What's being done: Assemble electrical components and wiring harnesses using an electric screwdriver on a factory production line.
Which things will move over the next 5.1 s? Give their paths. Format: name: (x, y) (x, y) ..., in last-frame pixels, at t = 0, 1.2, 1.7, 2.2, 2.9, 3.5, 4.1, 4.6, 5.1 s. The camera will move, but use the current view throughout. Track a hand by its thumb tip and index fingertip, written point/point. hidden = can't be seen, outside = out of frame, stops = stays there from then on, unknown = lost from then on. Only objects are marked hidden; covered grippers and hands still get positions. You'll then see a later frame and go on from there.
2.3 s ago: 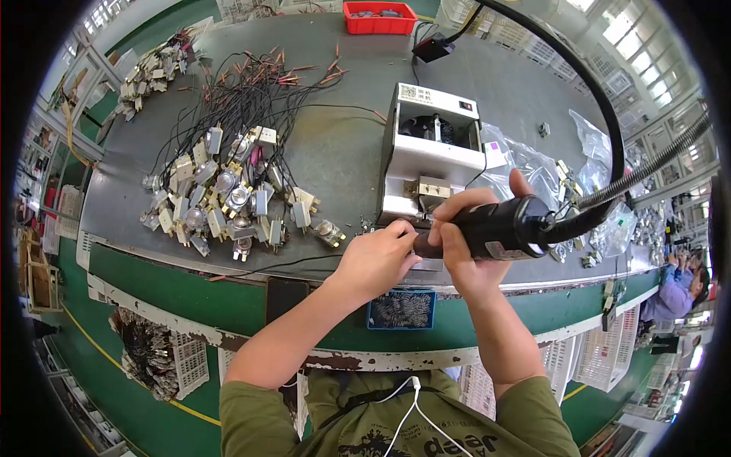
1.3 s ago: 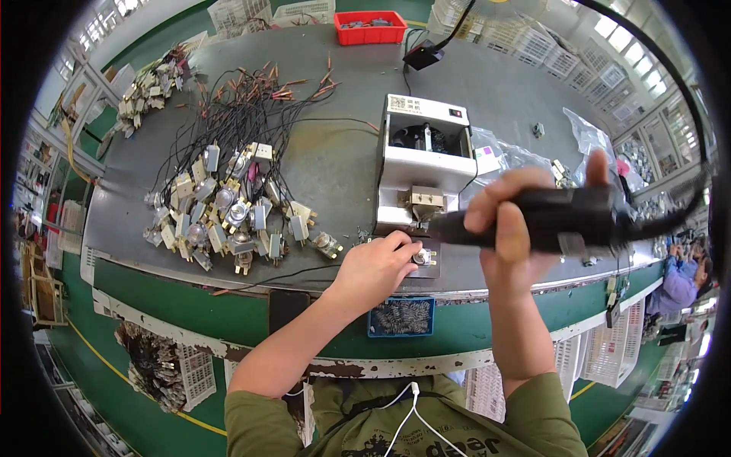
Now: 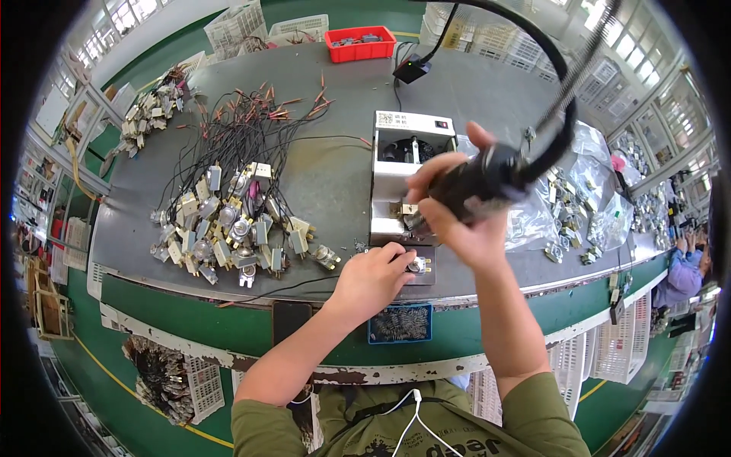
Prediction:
black electric screwdriver: (471, 191) (487, 200) (487, 217) (494, 239) (482, 240) (506, 230) (484, 160) stops
metal valve component with black wire: (418, 265) hidden (419, 267) (420, 265) (417, 266) (417, 274) (394, 301) (386, 310) hidden
right hand: (421, 206)/(471, 116) (449, 189)/(530, 138) (444, 215)/(522, 146) (458, 235)/(530, 178) (438, 240)/(487, 183) (462, 234)/(528, 157) (392, 325)/(394, 267) (409, 318)/(403, 260) (435, 300)/(435, 256)

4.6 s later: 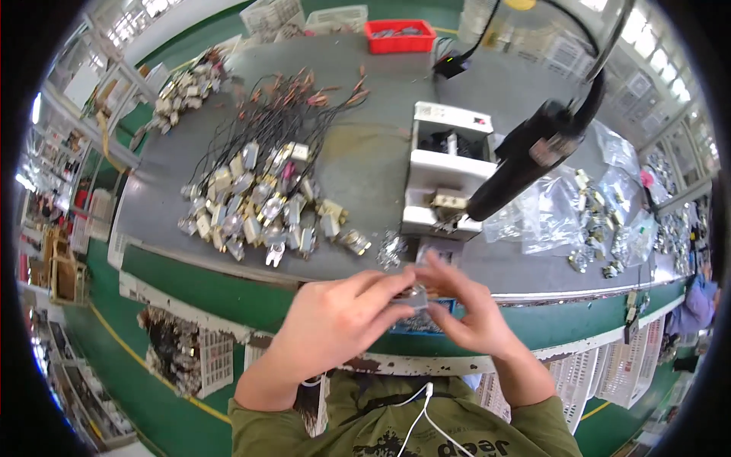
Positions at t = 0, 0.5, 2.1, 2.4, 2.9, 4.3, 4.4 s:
metal valve component with black wire: hidden hidden (452, 315) (503, 352) (438, 329) (457, 261) (451, 264)
left hand: (395, 309)/(394, 278) (235, 369)/(229, 363) (335, 226)/(333, 198) (354, 268)/(362, 245) (325, 288)/(362, 278) (247, 228)/(250, 208) (274, 237)/(278, 227)
right hand: (432, 307)/(433, 248) (459, 292)/(464, 248) (440, 347)/(411, 308) (490, 376)/(465, 340) (433, 353)/(413, 328) (460, 277)/(460, 251) (453, 279)/(456, 253)

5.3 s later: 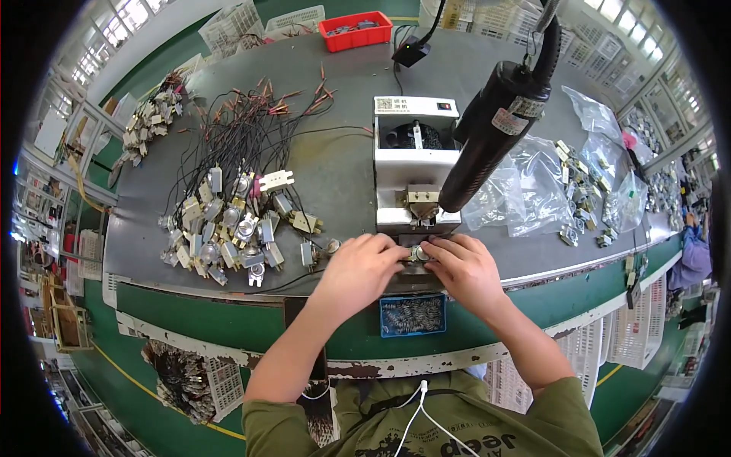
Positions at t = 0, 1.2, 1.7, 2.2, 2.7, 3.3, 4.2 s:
black electric screwdriver: (491, 135) (538, 220) (499, 224) (493, 222) (493, 214) (535, 235) (477, 227)
left hand: (398, 267)/(403, 256) (419, 269)/(428, 250) (421, 270)/(426, 248) (420, 269)/(421, 253) (419, 270)/(420, 255) (426, 265)/(431, 251) (417, 268)/(413, 251)
right hand: (432, 266)/(430, 247) (524, 226)/(563, 124) (459, 221)/(525, 155) (452, 231)/(498, 147) (449, 222)/(513, 140) (502, 235)/(586, 153) (431, 228)/(514, 152)

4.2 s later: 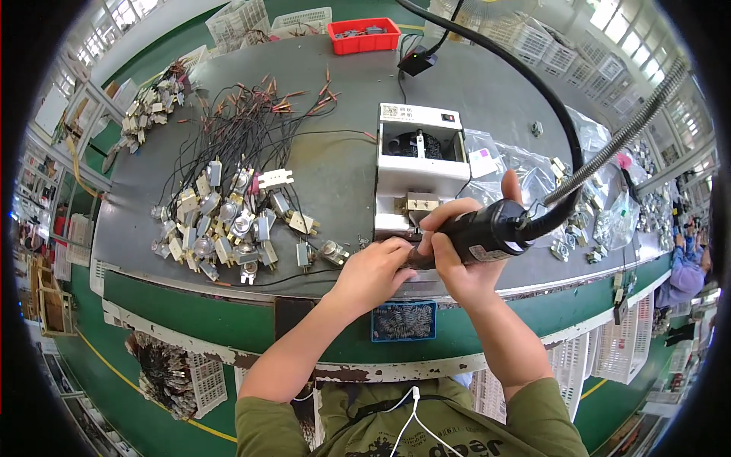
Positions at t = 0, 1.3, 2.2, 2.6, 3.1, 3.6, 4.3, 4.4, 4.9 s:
black electric screwdriver: (477, 235) (453, 219) (515, 190) (514, 159) stops
metal valve component with black wire: (412, 258) hidden (411, 266) (398, 271) (390, 283) (386, 286) (382, 288) (385, 287) (388, 284)
left hand: (411, 274)/(407, 257) (411, 274)/(409, 256) (391, 285)/(402, 260) (380, 296)/(389, 273) (380, 296)/(389, 273) (377, 300)/(385, 276) (374, 303)/(380, 279) (374, 302)/(381, 278) (379, 297)/(386, 274)
right hand: (431, 234)/(516, 165) (419, 265)/(409, 166) (473, 219)/(574, 170) (428, 268)/(427, 255) (420, 322)/(419, 315) (410, 333)/(401, 324) (471, 262)/(466, 246) (478, 233)/(475, 218) (473, 212)/(474, 205)

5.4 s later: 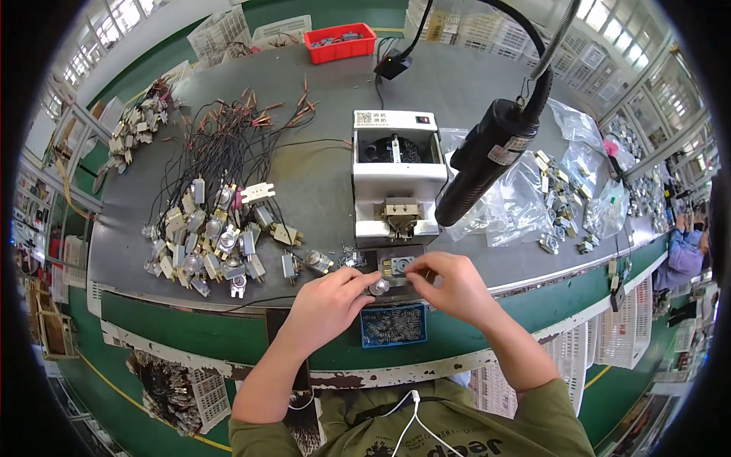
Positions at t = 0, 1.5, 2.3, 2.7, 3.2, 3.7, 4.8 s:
black electric screwdriver: (485, 160) (485, 160) (499, 211) (465, 220) (470, 245) (467, 240) (437, 236)
metal valve component with black wire: (380, 284) (392, 283) (406, 267) (403, 266) (402, 268) hidden hidden
left hand: (370, 303)/(377, 279) (385, 303)/(387, 276) (400, 276)/(398, 257) (404, 280)/(393, 265) (402, 277)/(402, 257) (404, 278)/(401, 260) (401, 278)/(393, 261)
right hand: (418, 278)/(417, 272) (404, 291)/(400, 260) (449, 253)/(489, 132) (520, 245)/(487, 133) (425, 245)/(497, 172) (426, 238)/(487, 173) (388, 246)/(431, 171)

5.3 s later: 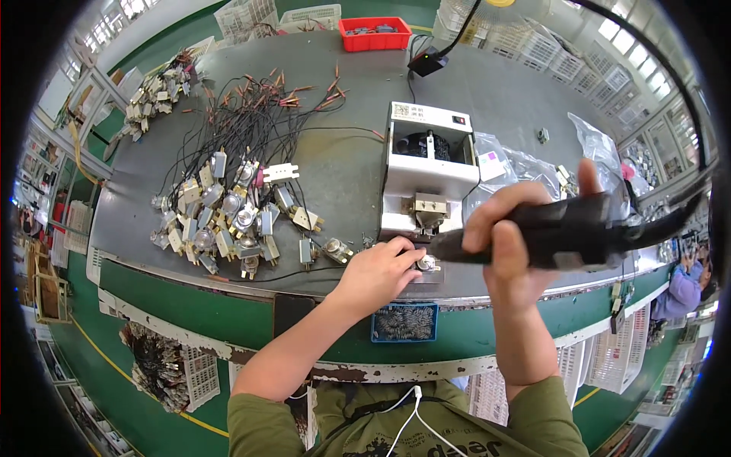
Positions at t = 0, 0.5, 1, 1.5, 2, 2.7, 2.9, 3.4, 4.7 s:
black electric screwdriver: (537, 235) (505, 197) (490, 189) (478, 177) (510, 227) (497, 232) (489, 234) (525, 235) (485, 149)
left hand: (416, 278)/(419, 255) (417, 276)/(421, 254) (418, 277)/(421, 254) (420, 276)/(421, 255) (421, 275)/(420, 254) (417, 277)/(416, 257) (417, 276)/(421, 255) (413, 290)/(426, 272) (314, 278)/(314, 244)
right hand: (489, 225)/(583, 148) (458, 187)/(523, 128) (443, 182)/(526, 121) (442, 169)/(528, 117) (465, 223)/(533, 164) (453, 228)/(523, 173) (445, 229)/(509, 171) (476, 236)/(550, 167) (410, 311)/(397, 292)

